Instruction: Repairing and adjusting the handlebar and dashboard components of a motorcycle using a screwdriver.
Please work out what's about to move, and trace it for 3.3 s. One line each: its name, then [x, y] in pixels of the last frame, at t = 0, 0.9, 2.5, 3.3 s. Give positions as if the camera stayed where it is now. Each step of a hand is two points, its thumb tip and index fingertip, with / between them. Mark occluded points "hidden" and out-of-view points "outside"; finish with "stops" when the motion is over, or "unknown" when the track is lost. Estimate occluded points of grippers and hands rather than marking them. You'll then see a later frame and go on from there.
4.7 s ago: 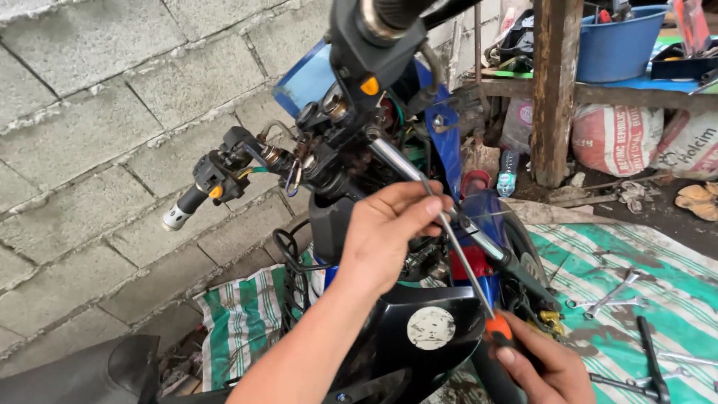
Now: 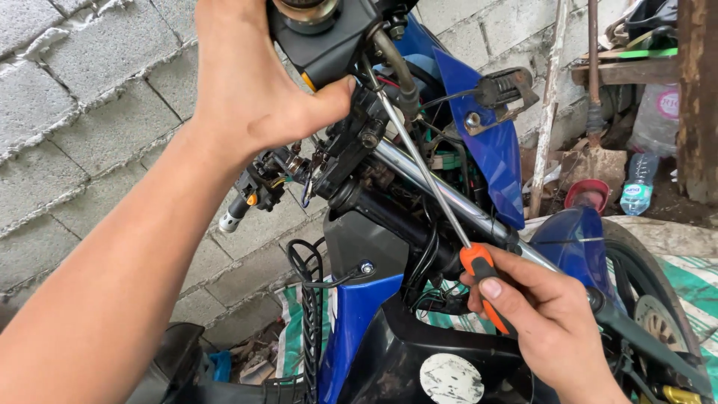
screwdriver with orange and black handle: [451, 220] [451, 213] [428, 201] [443, 192]
right hand: [486, 283]/[472, 249] [481, 272]/[472, 243] [459, 260]/[443, 237] [465, 247]/[465, 219]

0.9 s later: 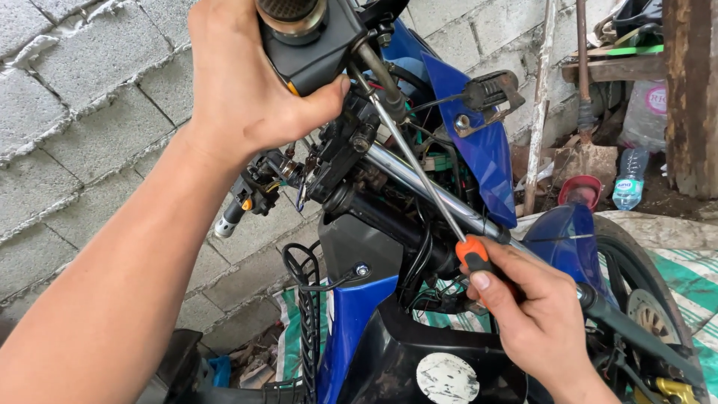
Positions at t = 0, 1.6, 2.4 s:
screwdriver with orange and black handle: [447, 215] [424, 205] [439, 195]
left hand: [338, 77]/[286, 18] [331, 72]/[285, 34] [340, 75]/outside
right hand: [478, 273]/[468, 245] [455, 262]/[439, 240] [461, 249]/[461, 221]

